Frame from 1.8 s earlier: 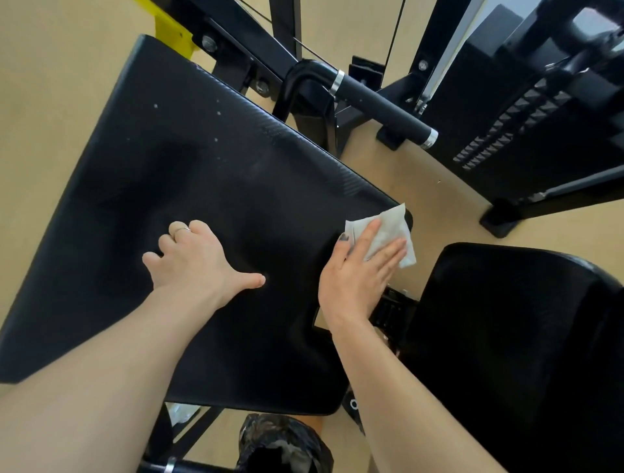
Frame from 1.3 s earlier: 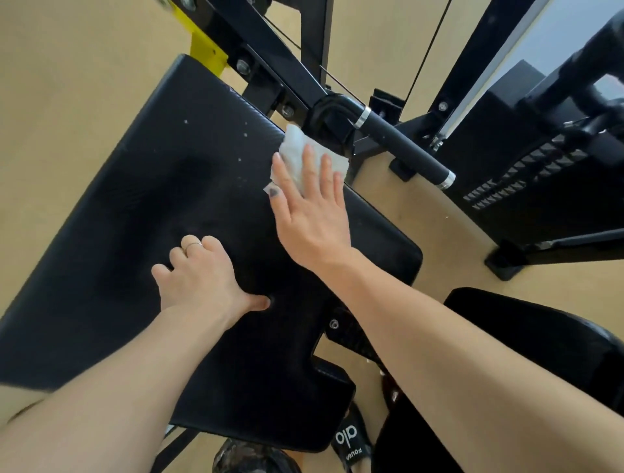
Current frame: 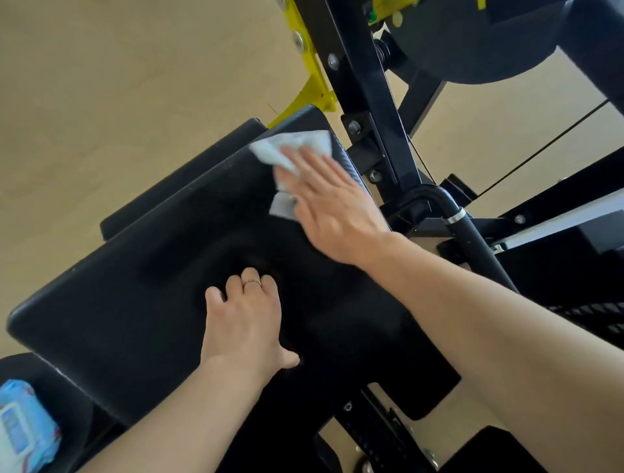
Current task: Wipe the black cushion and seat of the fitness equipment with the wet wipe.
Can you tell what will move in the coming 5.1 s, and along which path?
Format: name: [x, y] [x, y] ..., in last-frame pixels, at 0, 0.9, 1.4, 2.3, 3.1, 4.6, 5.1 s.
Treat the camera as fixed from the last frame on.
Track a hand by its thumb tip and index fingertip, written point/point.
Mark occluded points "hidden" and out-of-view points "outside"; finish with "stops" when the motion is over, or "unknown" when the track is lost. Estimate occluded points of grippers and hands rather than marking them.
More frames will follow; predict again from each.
white wet wipe: [294, 166] [373, 208] [522, 237] [456, 234] [481, 270] [313, 250] [340, 215]
left hand: [305, 351]/[260, 294] [313, 349]/[264, 293] [373, 296]/[354, 223] [376, 298]/[355, 229] [376, 297]/[357, 227] [243, 323]/[205, 273] [235, 348]/[196, 274]
right hand: [299, 197]/[285, 166] [369, 222]/[376, 194] [512, 245]/[542, 219] [430, 235]/[453, 214] [470, 271]/[481, 269] [284, 261]/[346, 210] [321, 234]/[329, 196]

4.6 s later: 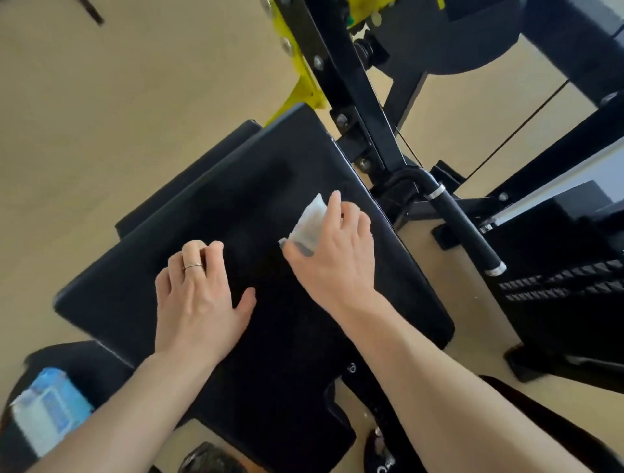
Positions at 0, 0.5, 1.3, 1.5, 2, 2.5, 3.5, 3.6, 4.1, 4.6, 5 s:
white wet wipe: [309, 226] [331, 196] [269, 306] [258, 327] [239, 303] [216, 359] [191, 316] [185, 348] [188, 361] [182, 366] [155, 361]
left hand: [253, 293]/[218, 252] [248, 317]/[209, 254] [225, 326]/[196, 260] [171, 348]/[139, 305] [154, 341]/[140, 301] [136, 337]/[136, 301] [138, 332]/[138, 295] [136, 333]/[137, 298] [126, 322]/[137, 292] [123, 322]/[135, 302] [85, 313]/[132, 303]
right hand: [285, 236]/[336, 190] [316, 213]/[321, 181] [244, 347]/[248, 302] [251, 362]/[237, 324] [247, 337]/[221, 306] [216, 407]/[195, 370] [155, 347]/[165, 304] [154, 381]/[162, 336] [155, 365]/[181, 326] [159, 368]/[178, 331] [127, 357]/[154, 322]

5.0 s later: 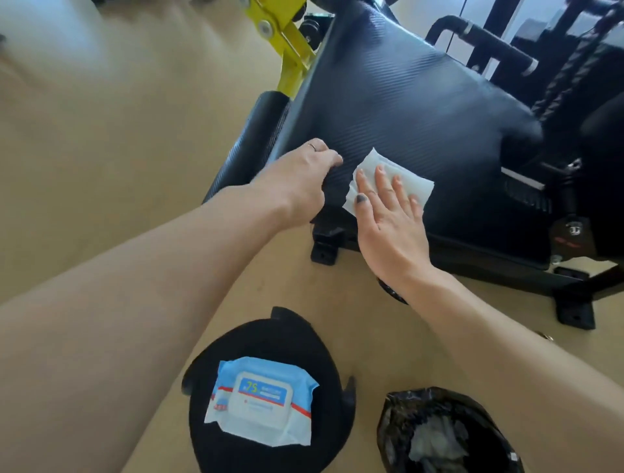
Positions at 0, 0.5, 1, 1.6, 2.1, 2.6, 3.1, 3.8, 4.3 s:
white wet wipe: [388, 187] [291, 155] [291, 165] [279, 173] [282, 171] [290, 145] [280, 171] [294, 136] [300, 94]
left hand: [305, 177]/[337, 154] [219, 166]/[239, 147] [262, 140]/[289, 141] [272, 164]/[298, 159] [263, 167]/[302, 163] [280, 132]/[308, 125] [262, 192]/[293, 182] [280, 177]/[294, 149] [289, 123]/[313, 96]
right hand: [363, 196]/[360, 167] [251, 169]/[265, 159] [237, 202]/[257, 164] [296, 156]/[310, 143] [298, 188]/[323, 165] [296, 190]/[320, 165] [286, 205]/[309, 184] [268, 141]/[301, 142] [283, 96]/[307, 97]

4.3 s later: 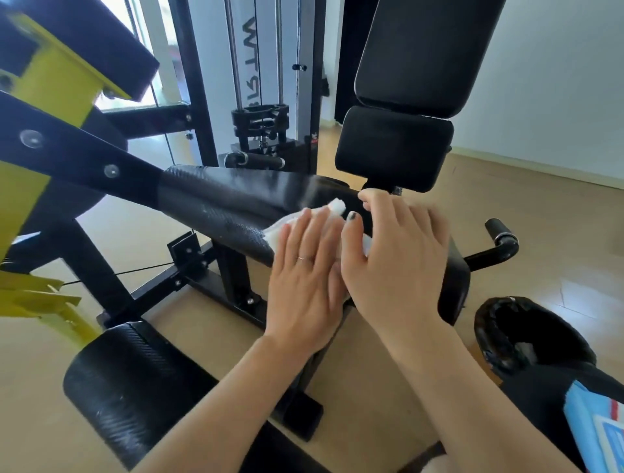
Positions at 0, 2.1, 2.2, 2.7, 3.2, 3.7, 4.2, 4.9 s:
white wet wipe: [310, 226] [265, 262] [299, 280] [305, 271] [357, 305] [312, 211] [316, 211] [257, 298]
left hand: [335, 256]/[330, 214] [277, 253]/[301, 251] [315, 268]/[342, 263] [318, 255]/[342, 256] [368, 301]/[379, 302] [328, 233]/[305, 213] [313, 223]/[309, 214] [230, 320]/[243, 303]
right hand: [357, 215]/[364, 202] [469, 248]/[429, 236] [468, 249]/[428, 239] [474, 250]/[429, 240] [472, 252]/[431, 242] [466, 253]/[433, 245] [474, 256]/[434, 243] [471, 252]/[438, 242]

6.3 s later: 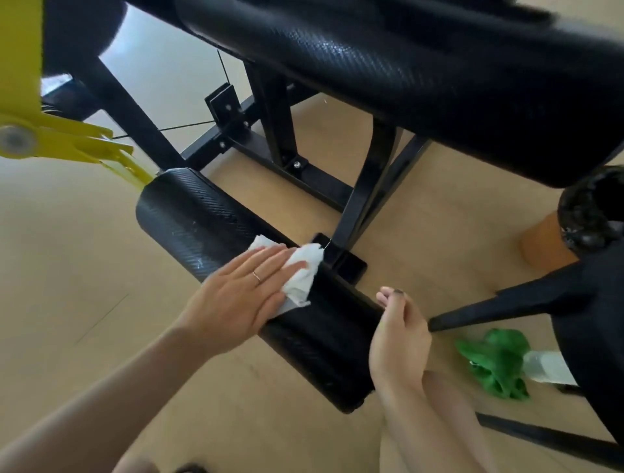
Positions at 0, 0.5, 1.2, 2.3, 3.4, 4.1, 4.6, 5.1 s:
white wet wipe: [291, 271] [321, 313] [265, 280] [284, 297] [222, 229] [181, 204] [185, 198] [357, 330]
black cylindrical roller pad: [268, 285] [207, 291] [172, 286] [212, 327] [221, 317] [212, 311] [213, 312] [219, 307]
left hand: [285, 290]/[297, 258] [316, 336]/[337, 300] [255, 291]/[279, 260] [281, 320]/[293, 286] [213, 246]/[217, 218] [185, 227]/[190, 199] [180, 223]/[183, 202] [366, 379]/[376, 331]
right hand: [399, 293]/[376, 287] [420, 300]/[388, 308] [384, 327]/[394, 312] [394, 328]/[394, 307] [408, 307]/[381, 306] [406, 315]/[387, 302] [405, 313]/[388, 299] [409, 307]/[386, 306]

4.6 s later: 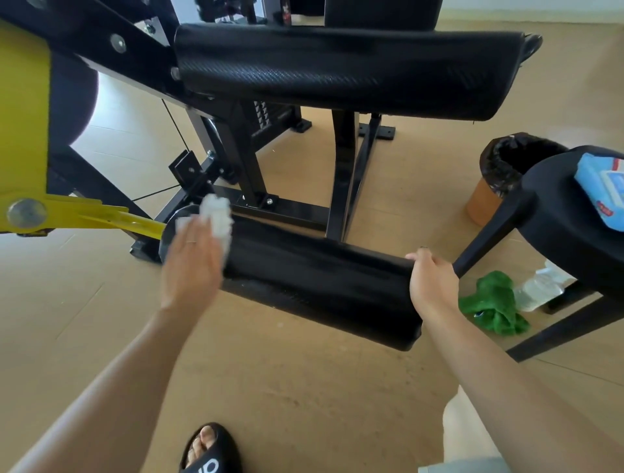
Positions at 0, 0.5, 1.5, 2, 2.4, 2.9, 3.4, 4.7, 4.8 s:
white wet wipe: [209, 224] [398, 272] [205, 217] [303, 274] [190, 218] [300, 250] [403, 284] [326, 271] [290, 256]
black cylindrical roller pad: [293, 276] [286, 269] [289, 279] [285, 273] [287, 273] [283, 272] [282, 269] [286, 273] [287, 273]
left hand: [209, 246]/[206, 230] [422, 305]/[412, 268] [207, 235]/[201, 216] [295, 294]/[306, 264] [190, 233]/[186, 216] [287, 268]/[294, 242] [398, 310]/[405, 271] [324, 302]/[330, 269] [281, 281]/[285, 249]
right hand: [425, 251]/[406, 251] [426, 246]/[405, 260] [438, 259]/[414, 271] [422, 257]/[406, 277] [422, 248]/[408, 268] [422, 258]/[407, 268] [436, 253]/[406, 269] [426, 250]/[406, 268] [428, 251]/[409, 263]

